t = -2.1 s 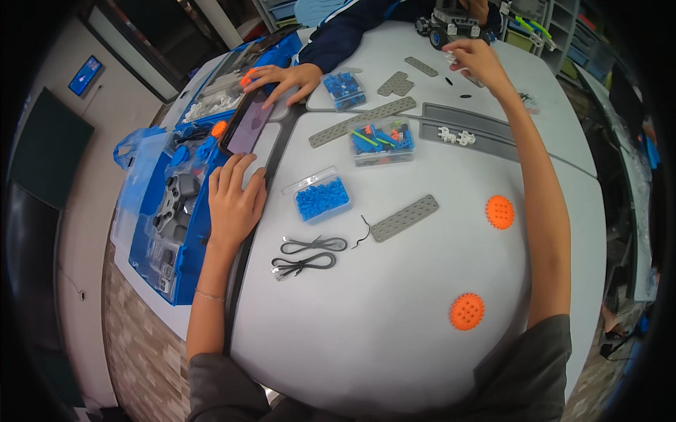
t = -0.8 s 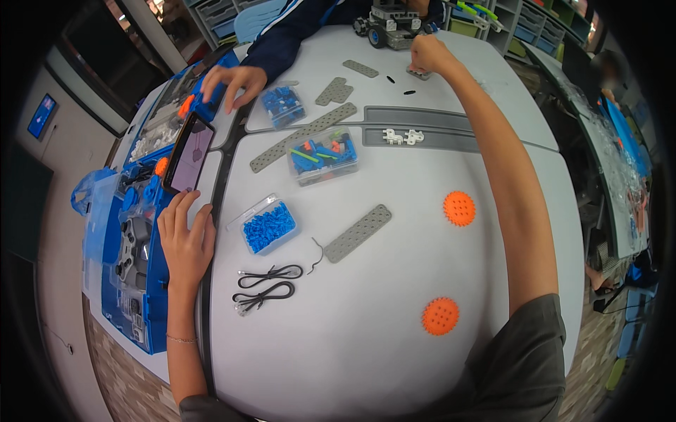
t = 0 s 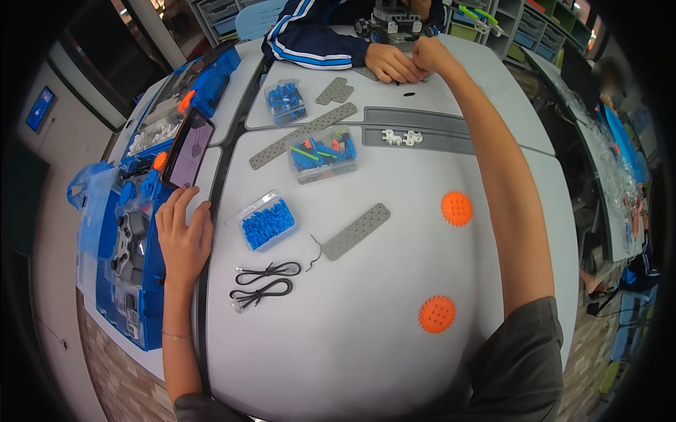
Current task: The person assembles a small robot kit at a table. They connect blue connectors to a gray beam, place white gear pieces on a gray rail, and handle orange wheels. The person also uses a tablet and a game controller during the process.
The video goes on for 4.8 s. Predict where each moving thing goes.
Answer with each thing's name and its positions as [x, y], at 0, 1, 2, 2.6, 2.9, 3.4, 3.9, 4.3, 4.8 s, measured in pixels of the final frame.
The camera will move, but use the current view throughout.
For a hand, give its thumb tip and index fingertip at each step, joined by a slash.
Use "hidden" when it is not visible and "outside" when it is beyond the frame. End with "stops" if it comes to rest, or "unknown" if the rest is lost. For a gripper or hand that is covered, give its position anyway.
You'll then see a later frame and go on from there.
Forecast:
right hand: [416, 57]/[413, 56] [443, 59]/[435, 61] [424, 72]/[423, 81] stops

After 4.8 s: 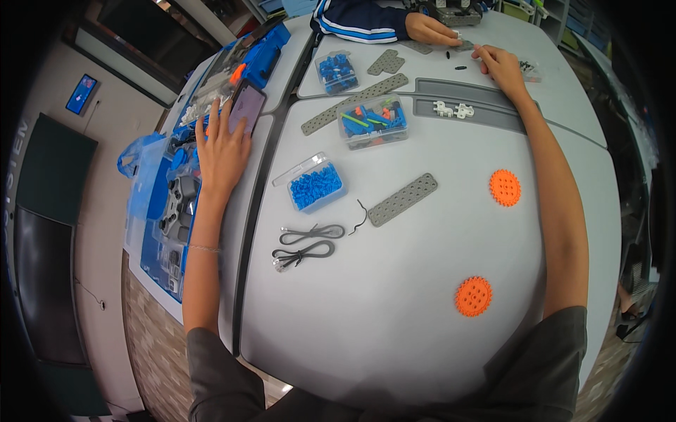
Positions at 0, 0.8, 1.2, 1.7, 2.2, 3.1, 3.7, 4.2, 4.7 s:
left hand: [246, 133]/[242, 120] [238, 132]/[245, 112] [243, 119]/[246, 114] [236, 117]/[242, 110] [240, 124]/[244, 118] [239, 151]/[247, 128] [299, 239]/[318, 230] [307, 237]/[323, 232] [323, 238]/[330, 235]

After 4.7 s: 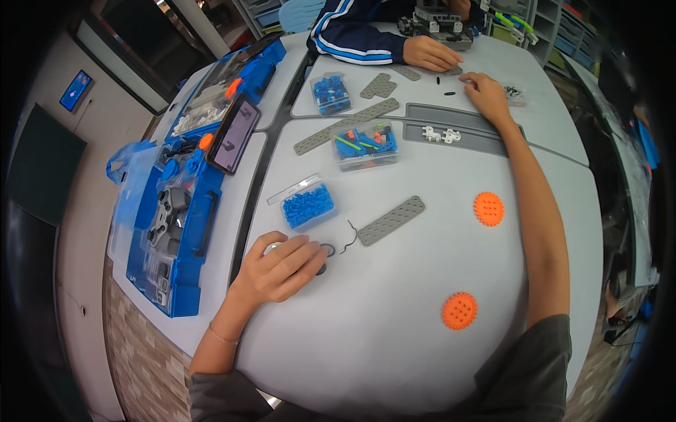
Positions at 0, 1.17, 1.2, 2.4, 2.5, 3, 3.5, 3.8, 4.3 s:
left hand: [313, 257]/[321, 253] [301, 259]/[316, 254] [300, 260]/[316, 254] [303, 257]/[315, 254] [303, 257]/[316, 254] [303, 257]/[316, 254] [305, 258]/[317, 254] [310, 260]/[319, 254] [312, 260]/[319, 253]

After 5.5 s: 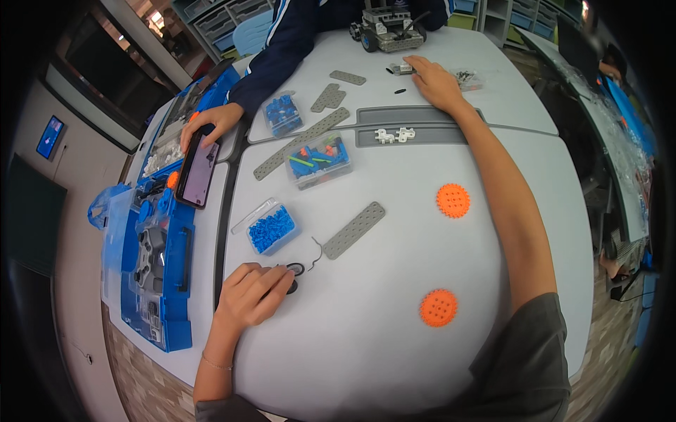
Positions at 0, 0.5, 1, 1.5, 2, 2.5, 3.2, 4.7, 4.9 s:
small gray and white plate assembly: [400, 69] [409, 67] [412, 64] [411, 62] [418, 61] [414, 61] [413, 63] hidden hidden
right hand: [414, 76]/[406, 59] [413, 78]/[413, 73] [424, 69]/[418, 55] [429, 71]/[418, 47] [427, 73]/[417, 47] [426, 72]/[417, 49] [405, 76]/[414, 52] [414, 72]/[416, 70] [413, 71]/[416, 71]

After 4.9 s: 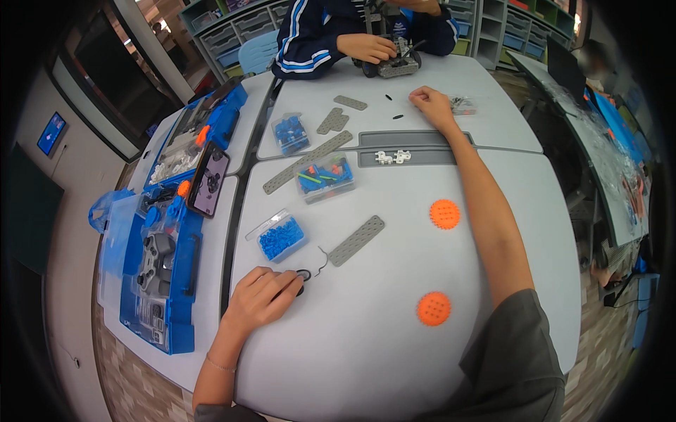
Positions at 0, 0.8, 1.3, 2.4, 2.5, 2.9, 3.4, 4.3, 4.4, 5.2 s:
left hand: [292, 283]/[296, 281] [289, 285]/[298, 280] [226, 229]/[232, 216] [209, 186]/[214, 171] [208, 183]/[213, 169] [202, 189]/[208, 181] [207, 192]/[209, 185] [218, 214]/[224, 194] [228, 225]/[233, 205] [219, 207]/[220, 190]

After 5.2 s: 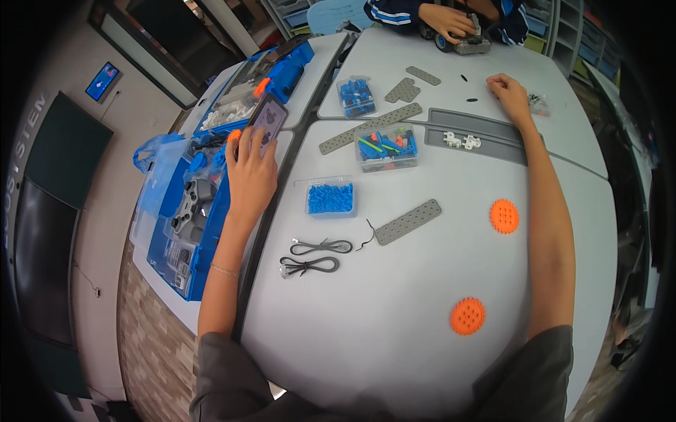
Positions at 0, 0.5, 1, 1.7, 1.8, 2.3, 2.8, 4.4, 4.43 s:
left hand: [270, 161]/[273, 143] [261, 138]/[271, 116] [261, 135]/[269, 128] [250, 138]/[258, 130] [251, 139]/[261, 129] [247, 138]/[254, 132] [254, 147]/[260, 137] stops

